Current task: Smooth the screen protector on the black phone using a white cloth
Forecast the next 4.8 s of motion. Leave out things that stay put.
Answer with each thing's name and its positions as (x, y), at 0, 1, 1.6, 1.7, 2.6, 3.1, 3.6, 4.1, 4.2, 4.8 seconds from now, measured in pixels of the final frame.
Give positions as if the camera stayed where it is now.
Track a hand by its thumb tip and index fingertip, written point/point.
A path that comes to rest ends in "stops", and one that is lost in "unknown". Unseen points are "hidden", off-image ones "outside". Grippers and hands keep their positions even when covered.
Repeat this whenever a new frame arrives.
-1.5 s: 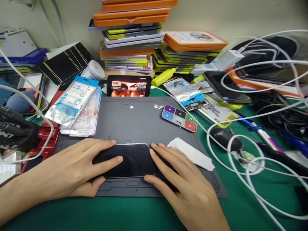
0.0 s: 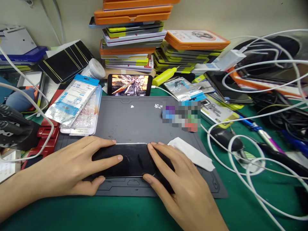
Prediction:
left hand: (100, 171)/(123, 159) (100, 170)/(121, 159) (100, 171)/(121, 159) (100, 170)/(122, 159) (101, 170)/(122, 159) (98, 173)/(123, 160) (102, 173)/(121, 159) (102, 174)/(118, 155) (102, 174)/(117, 154) (103, 175)/(116, 157)

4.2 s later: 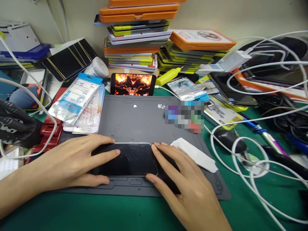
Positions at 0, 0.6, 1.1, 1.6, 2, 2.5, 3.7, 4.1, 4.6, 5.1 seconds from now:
white cloth: (195, 154) (195, 154) (195, 154) (195, 154) (195, 154) (195, 154) (162, 154) (140, 154) (103, 150) (137, 155)
clear screen protector: (126, 160) (126, 159) (126, 159) (125, 160) (123, 163) (121, 164) (119, 170) stops
left hand: (105, 173)/(120, 153) (106, 173)/(118, 156) (107, 173)/(118, 156) (108, 177)/(118, 149) (108, 184)/(123, 148) (109, 180)/(122, 148) (108, 181)/(119, 147) (109, 175)/(120, 144) (99, 160)/(112, 137) (101, 162)/(114, 140)
right hand: (151, 171)/(150, 146) (150, 171)/(152, 147) (150, 170)/(152, 147) (150, 171)/(151, 147) (151, 173)/(151, 149) (150, 172)/(150, 148) (172, 163)/(167, 157) (131, 178)/(134, 161) (89, 185)/(90, 162) (138, 178)/(133, 161)

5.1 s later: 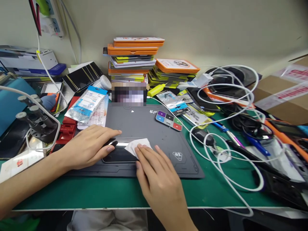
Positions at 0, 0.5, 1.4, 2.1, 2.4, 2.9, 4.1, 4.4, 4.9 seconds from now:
white cloth: (137, 147) (124, 147) (144, 157) (110, 155) (126, 158) (123, 158) (122, 150) (139, 154) (135, 145)
left hand: (113, 147)/(120, 134) (110, 142)/(118, 131) (112, 143)/(118, 133) (110, 144)/(117, 135) (111, 144)/(118, 133) (111, 144)/(117, 133) (107, 131)/(109, 131) (111, 138)/(118, 129) (104, 132)/(112, 126)
right hand: (139, 162)/(135, 149) (121, 164)/(121, 149) (142, 174)/(142, 159) (102, 177)/(104, 158) (128, 173)/(125, 159) (111, 178)/(121, 159) (115, 167)/(123, 146) (133, 171)/(140, 152) (125, 162)/(137, 142)

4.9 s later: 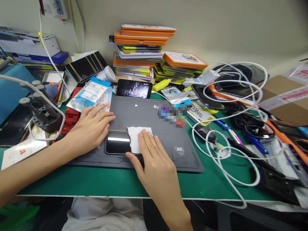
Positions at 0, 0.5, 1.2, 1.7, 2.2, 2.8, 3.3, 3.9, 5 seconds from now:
white cloth: (138, 138) (135, 136) (132, 149) (125, 149) (117, 147) (106, 147) (106, 147) (139, 150) (105, 137)
left hand: (108, 124)/(115, 118) (104, 123)/(117, 118) (110, 126)/(118, 122) (110, 126)/(117, 121) (110, 123)/(117, 119) (102, 112)/(115, 114) (103, 113)/(115, 115) stops
right hand: (127, 153)/(140, 134) (124, 153)/(136, 133) (118, 172)/(131, 147) (108, 173)/(125, 145) (97, 174)/(116, 145) (88, 176)/(105, 143) (94, 170)/(108, 142) (127, 171)/(140, 147) (84, 164)/(104, 133)

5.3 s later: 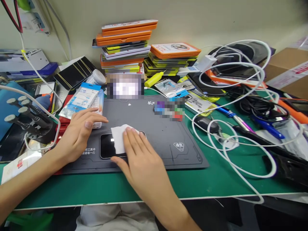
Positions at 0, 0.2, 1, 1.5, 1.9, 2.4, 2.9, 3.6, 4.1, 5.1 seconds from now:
white cloth: (122, 137) (132, 140) (100, 148) (128, 139) (133, 152) (129, 143) (123, 140) (120, 143) (111, 141) (131, 151)
right hand: (111, 158)/(123, 133) (122, 160)/(135, 135) (82, 182)/(101, 147) (120, 155)/(129, 133) (122, 177)/(136, 149) (118, 163)/(130, 138) (112, 159)/(126, 134) (111, 163)/(122, 139) (98, 163)/(114, 136) (125, 169)/(134, 147)

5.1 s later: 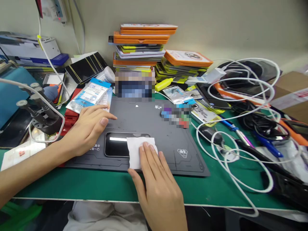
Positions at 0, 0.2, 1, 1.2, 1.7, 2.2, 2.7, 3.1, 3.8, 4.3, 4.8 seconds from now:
white cloth: (139, 151) (134, 154) (129, 151) (117, 151) (117, 137) (150, 153) (179, 142) stops
clear screen protector: (128, 145) (128, 145) (128, 145) (128, 145) (128, 145) (128, 145) (128, 145) (135, 143) (134, 143) (134, 143) (136, 141)
left hand: (107, 119)/(116, 121) (107, 118)/(116, 122) (107, 119)/(117, 122) (107, 119)/(116, 122) (105, 118)/(114, 120) (119, 148)/(128, 131) (113, 152)/(126, 142) (112, 150)/(126, 141) (112, 152)/(125, 141) (111, 151)/(125, 141) (112, 147)/(127, 139)
right hand: (129, 168)/(140, 147) (116, 176)/(134, 152) (114, 171)/(130, 148) (101, 176)/(119, 147) (105, 158)/(119, 133) (163, 161)/(154, 152) (157, 148)/(153, 130) (147, 153)/(147, 135) stops

